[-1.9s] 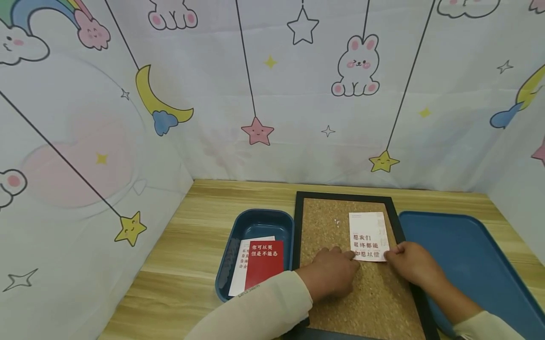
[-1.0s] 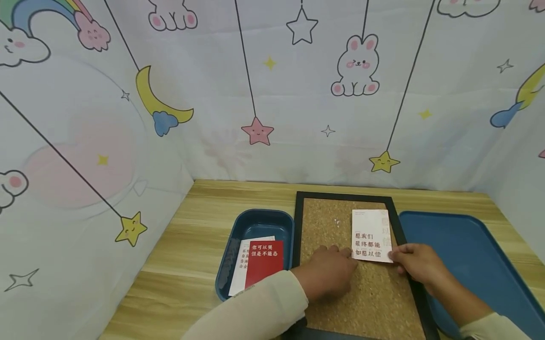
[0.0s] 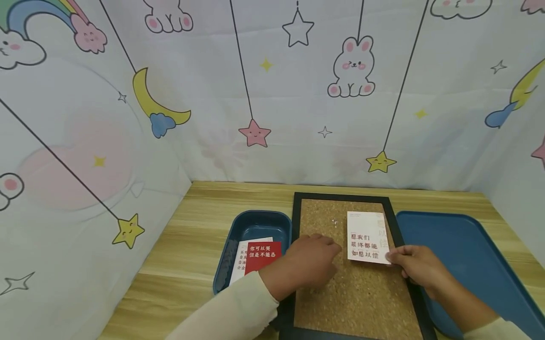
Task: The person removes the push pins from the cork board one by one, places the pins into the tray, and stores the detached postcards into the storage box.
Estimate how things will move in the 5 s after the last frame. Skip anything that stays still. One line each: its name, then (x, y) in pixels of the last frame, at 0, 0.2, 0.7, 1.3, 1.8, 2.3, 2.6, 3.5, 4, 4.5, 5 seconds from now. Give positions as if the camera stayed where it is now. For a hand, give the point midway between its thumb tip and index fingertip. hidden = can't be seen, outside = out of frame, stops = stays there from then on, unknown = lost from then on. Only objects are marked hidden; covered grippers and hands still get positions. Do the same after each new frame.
pale pink postcard with red Chinese text: (368, 237) (366, 238) (363, 244) (359, 248) (354, 250) (349, 254) (347, 253) (338, 254) (333, 253) (327, 253) (321, 255)
left hand: (333, 259) (329, 257) (320, 253) (310, 251) (302, 249) (290, 250) (284, 249) (264, 248) (256, 247) (252, 248) (244, 246)
right hand: (379, 253) (378, 255) (376, 262) (373, 267) (370, 272) (365, 274) (363, 275) (354, 275) (348, 275) (342, 275) (336, 276)

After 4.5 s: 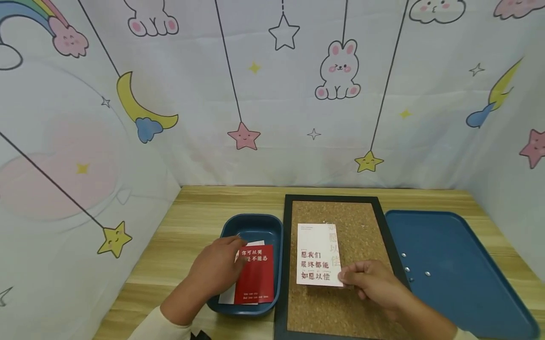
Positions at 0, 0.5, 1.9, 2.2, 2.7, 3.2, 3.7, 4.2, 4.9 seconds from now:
pale pink postcard with red Chinese text: (318, 254) (313, 257) (302, 259) (299, 259) (294, 260) (286, 258) (280, 259) (274, 260) (267, 263)
left hand: (243, 252) (235, 250) (215, 251) stops
right hand: (334, 275) (328, 277) (317, 280) (314, 280) (308, 280) (302, 278) (294, 279) (288, 279) (281, 281)

